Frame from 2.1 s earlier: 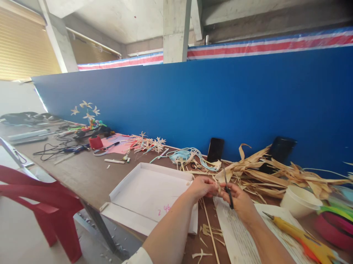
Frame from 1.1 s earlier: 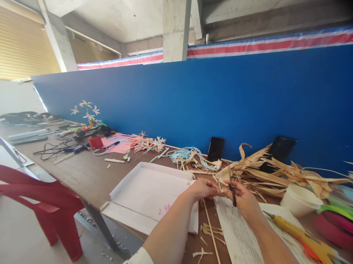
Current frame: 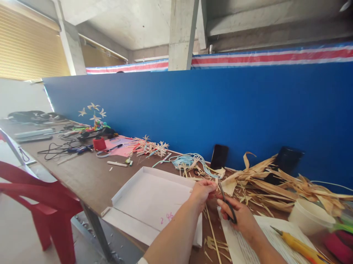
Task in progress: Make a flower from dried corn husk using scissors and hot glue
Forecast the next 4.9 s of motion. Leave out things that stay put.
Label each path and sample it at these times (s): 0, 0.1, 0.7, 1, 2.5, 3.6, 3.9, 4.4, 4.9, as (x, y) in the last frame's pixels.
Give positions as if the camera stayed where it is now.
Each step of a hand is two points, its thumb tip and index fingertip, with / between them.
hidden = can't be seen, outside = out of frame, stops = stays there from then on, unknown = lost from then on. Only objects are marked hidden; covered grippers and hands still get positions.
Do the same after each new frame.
black-handled scissors: (225, 199) (226, 199) (225, 198) (225, 198) (240, 196) (243, 196) (241, 195) (241, 195) (227, 200)
small corn husk strip: (216, 181) (216, 181) (216, 181) (217, 181) (225, 193) (230, 195) (227, 195) (226, 195) (218, 182)
left hand: (219, 184)/(216, 186) (220, 184)/(216, 186) (219, 184)/(216, 186) (220, 185)/(217, 187) (223, 196)/(223, 195) (230, 197)/(229, 199) (228, 199)/(227, 200) (227, 195)/(225, 197) (221, 185)/(218, 188)
right hand: (219, 200)/(216, 197) (220, 200)/(216, 197) (219, 200)/(216, 195) (219, 200)/(215, 195) (229, 195)/(232, 186) (232, 197)/(235, 187) (231, 197)/(234, 187) (230, 196)/(233, 188) (222, 200)/(217, 196)

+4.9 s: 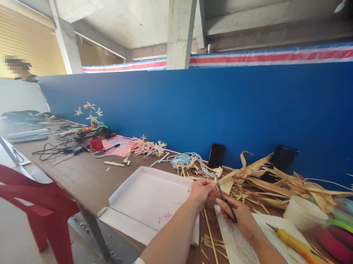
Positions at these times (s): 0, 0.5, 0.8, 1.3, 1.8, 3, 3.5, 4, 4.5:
black-handled scissors: (224, 198) (223, 198) (223, 197) (223, 197) (223, 197) (224, 197) (224, 199) (219, 199) (238, 195)
left hand: (218, 183)/(215, 186) (217, 184)/(216, 187) (217, 185)/(215, 187) (217, 185)/(215, 187) (217, 185)/(215, 187) (218, 185)/(216, 188) (220, 186)/(218, 188) (217, 187)/(219, 188) (221, 190)/(221, 191)
right hand: (219, 199)/(214, 194) (218, 199)/(213, 195) (217, 198)/(213, 196) (217, 198)/(213, 197) (217, 198)/(213, 197) (217, 197)/(217, 204) (221, 203)/(228, 203) (222, 204)/(223, 201) (240, 199)/(241, 197)

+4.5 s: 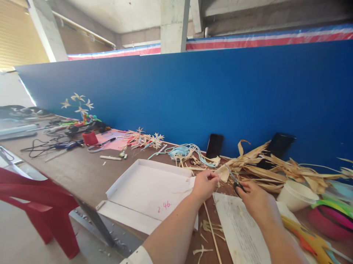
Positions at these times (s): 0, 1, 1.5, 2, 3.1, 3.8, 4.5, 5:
black-handled scissors: (236, 183) (244, 179) (242, 185) (237, 185) (231, 186) stops
small corn husk strip: (217, 175) (219, 182) (221, 183) (232, 208) (211, 173) (221, 181) (224, 182) (229, 193)
left hand: (220, 178)/(220, 180) (218, 183)/(219, 186) (222, 189)/(223, 190) (236, 214)/(236, 214) (210, 172)/(210, 174) (223, 179)/(219, 182) (225, 179)/(222, 183) (230, 193)/(226, 194)
right hand: (237, 186)/(238, 184) (243, 184)/(243, 179) (241, 186)/(241, 183) (241, 188)/(239, 184) (229, 180)/(227, 175) (227, 182)/(224, 181) (229, 180)/(225, 177) (229, 187)/(231, 193)

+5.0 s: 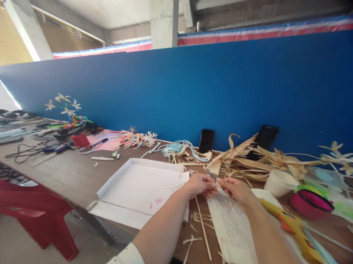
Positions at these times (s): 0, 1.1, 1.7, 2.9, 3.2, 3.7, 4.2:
small corn husk strip: (218, 185) (216, 185) (218, 182) (191, 161) (191, 160) (206, 170) (207, 174)
long thin wooden stick: (202, 224) (202, 224) (202, 224) (200, 215) (201, 191) (217, 180) (214, 179)
left hand: (218, 185)/(215, 186) (218, 187)/(215, 186) (219, 185)/(215, 185) (192, 162)/(192, 161) (192, 161)/(192, 161) (209, 170)/(208, 171) (211, 175)/(208, 176)
right hand: (217, 179)/(220, 185) (218, 179)/(218, 185) (224, 172)/(219, 177) (199, 204)/(204, 203) (208, 194)/(209, 199) (213, 175)/(212, 176) (212, 177)/(208, 170)

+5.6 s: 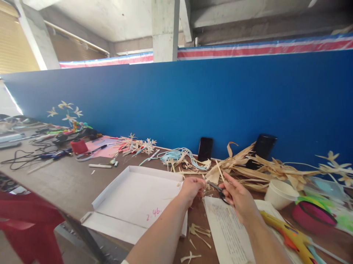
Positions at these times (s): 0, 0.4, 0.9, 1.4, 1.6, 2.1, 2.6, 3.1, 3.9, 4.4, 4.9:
small corn husk strip: (205, 180) (205, 184) (218, 195) (215, 198) (215, 199) (215, 201) (214, 188) (215, 188) (212, 185) (210, 186) (214, 186)
long thin wooden stick: (225, 183) (212, 187) (242, 181) (235, 179) (232, 180) (227, 181) (221, 185) (227, 184) (226, 184) (222, 188) (229, 185)
left hand: (207, 183)/(206, 184) (208, 183)/(206, 185) (213, 195)/(213, 197) (214, 200)/(216, 200) (214, 209)/(215, 208) (214, 203)/(214, 203) (215, 187)/(212, 190) (214, 187)/(214, 190) (213, 185)/(210, 187) (212, 184)/(210, 185) (216, 189)/(213, 185)
right hand: (224, 181)/(224, 172) (211, 186)/(208, 179) (239, 178)/(242, 172) (233, 177)/(233, 171) (231, 178)/(231, 171) (226, 180)/(225, 174) (216, 184)/(217, 192) (220, 183)/(221, 189) (216, 185)/(216, 187) (212, 188)/(212, 190) (216, 183)/(217, 188)

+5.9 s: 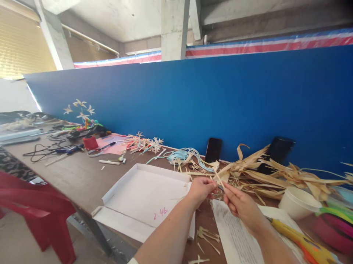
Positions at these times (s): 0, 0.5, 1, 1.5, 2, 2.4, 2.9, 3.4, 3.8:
small corn husk strip: (215, 181) (215, 186) (213, 186) (213, 183) (213, 183) (216, 185) (220, 197) (225, 201) (228, 204)
long thin wooden stick: (226, 191) (224, 189) (219, 191) (228, 188) (232, 188) (226, 191) (244, 184) stops
left hand: (219, 183)/(217, 186) (216, 187)/(217, 189) (213, 185)/(214, 187) (212, 185)/(213, 186) (212, 185)/(213, 185) (214, 185)/(216, 187) (223, 199)/(219, 202) (226, 217)/(224, 215) (227, 205)/(225, 205)
right hand: (225, 188)/(220, 181) (224, 190)/(220, 182) (218, 190)/(215, 182) (228, 189)/(224, 177) (232, 186)/(231, 175) (225, 186)/(222, 180) (242, 182)/(243, 174) stops

